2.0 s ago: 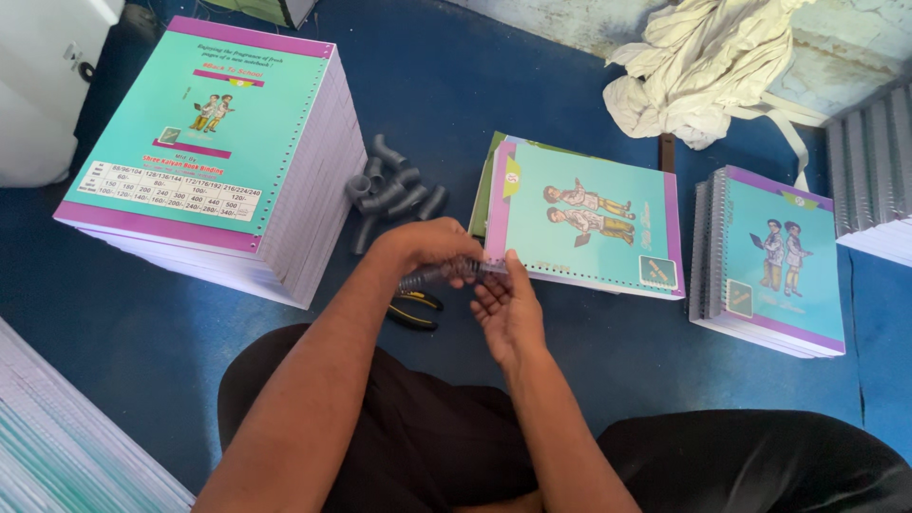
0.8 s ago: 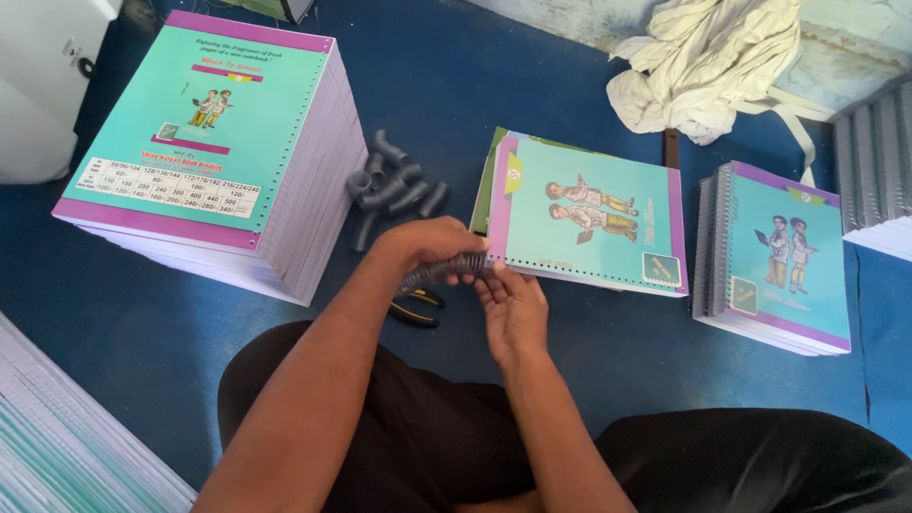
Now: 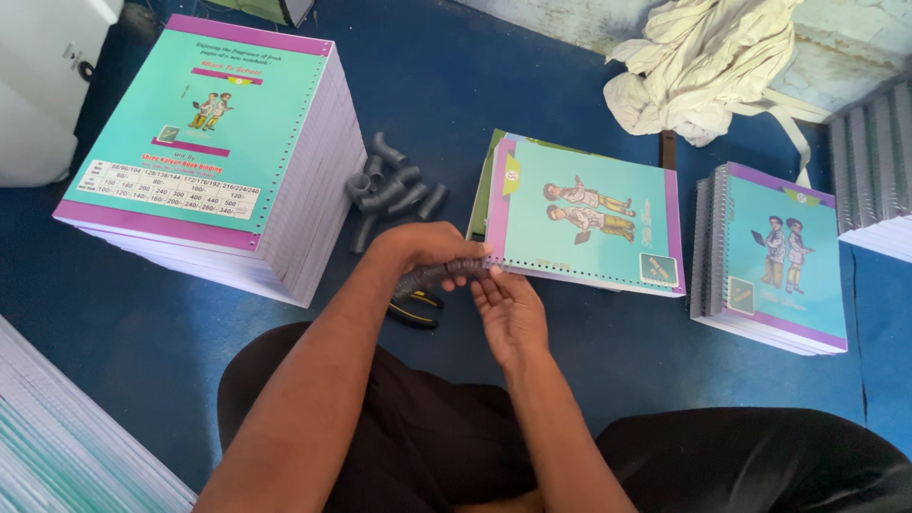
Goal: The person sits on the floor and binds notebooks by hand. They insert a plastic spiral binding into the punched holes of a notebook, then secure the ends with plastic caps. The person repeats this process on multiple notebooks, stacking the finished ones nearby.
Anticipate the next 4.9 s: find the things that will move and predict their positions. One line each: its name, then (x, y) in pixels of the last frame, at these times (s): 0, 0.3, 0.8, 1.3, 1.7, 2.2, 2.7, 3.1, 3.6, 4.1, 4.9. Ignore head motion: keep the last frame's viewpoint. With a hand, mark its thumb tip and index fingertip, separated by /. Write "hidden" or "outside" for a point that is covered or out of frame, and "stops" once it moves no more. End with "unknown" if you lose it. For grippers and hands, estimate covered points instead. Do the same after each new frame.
left hand: (491, 249)/(475, 274) (486, 281)/(468, 271) (488, 247)/(469, 278) (488, 283)/(477, 274) (487, 250)/(474, 277) (480, 283)/(470, 273) (484, 265)/(471, 271) (489, 257)/(480, 272) (486, 285)/(475, 269) (487, 247)/(468, 281) (497, 261)/(471, 277)
right hand: (497, 267)/(498, 258) (506, 255)/(497, 268) (508, 264)/(494, 265) (520, 251)/(490, 281) (516, 260)/(495, 262) (518, 257)/(492, 270) (517, 260)/(494, 264) (517, 253)/(491, 265) (508, 260)/(499, 262) (507, 258)/(500, 251) (520, 250)/(495, 260)

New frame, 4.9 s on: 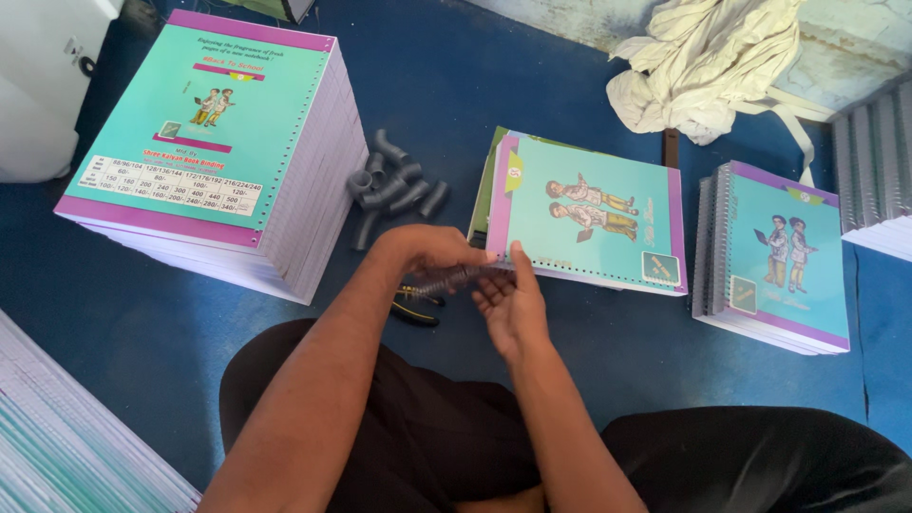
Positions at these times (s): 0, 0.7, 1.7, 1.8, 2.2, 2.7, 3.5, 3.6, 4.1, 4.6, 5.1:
left hand: (498, 259)/(471, 275) (495, 267)/(472, 275) (482, 284)/(477, 261) (482, 284)/(479, 260) (491, 260)/(479, 272) (486, 290)/(478, 269) (485, 288)/(477, 268) (483, 291)/(480, 270) (491, 249)/(474, 278) (489, 283)/(480, 270) (500, 248)/(477, 267)
right hand: (521, 248)/(496, 258) (533, 246)/(501, 274) (526, 260)/(503, 262) (529, 262)/(504, 262) (527, 256)/(498, 263) (513, 254)/(503, 257) (510, 257)/(506, 257) (512, 251)/(504, 259) (533, 251)/(509, 254) (540, 246)/(503, 269) (516, 265)/(515, 255)

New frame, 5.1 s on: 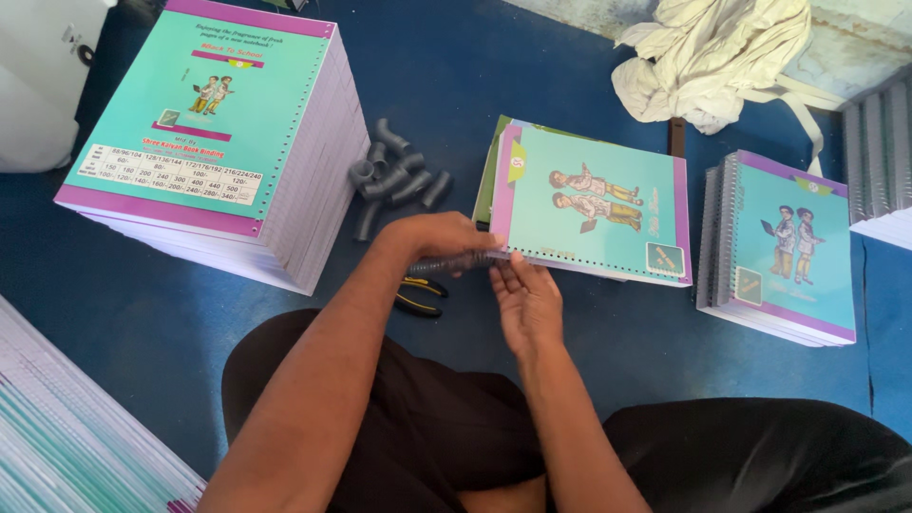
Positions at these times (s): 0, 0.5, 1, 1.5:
left hand: (503, 239)/(480, 258) (488, 280)/(479, 266) (500, 243)/(477, 259) (498, 257)/(479, 266)
right hand: (519, 256)/(519, 246) (534, 241)/(506, 256) (515, 251)/(515, 245) (529, 233)/(505, 244)

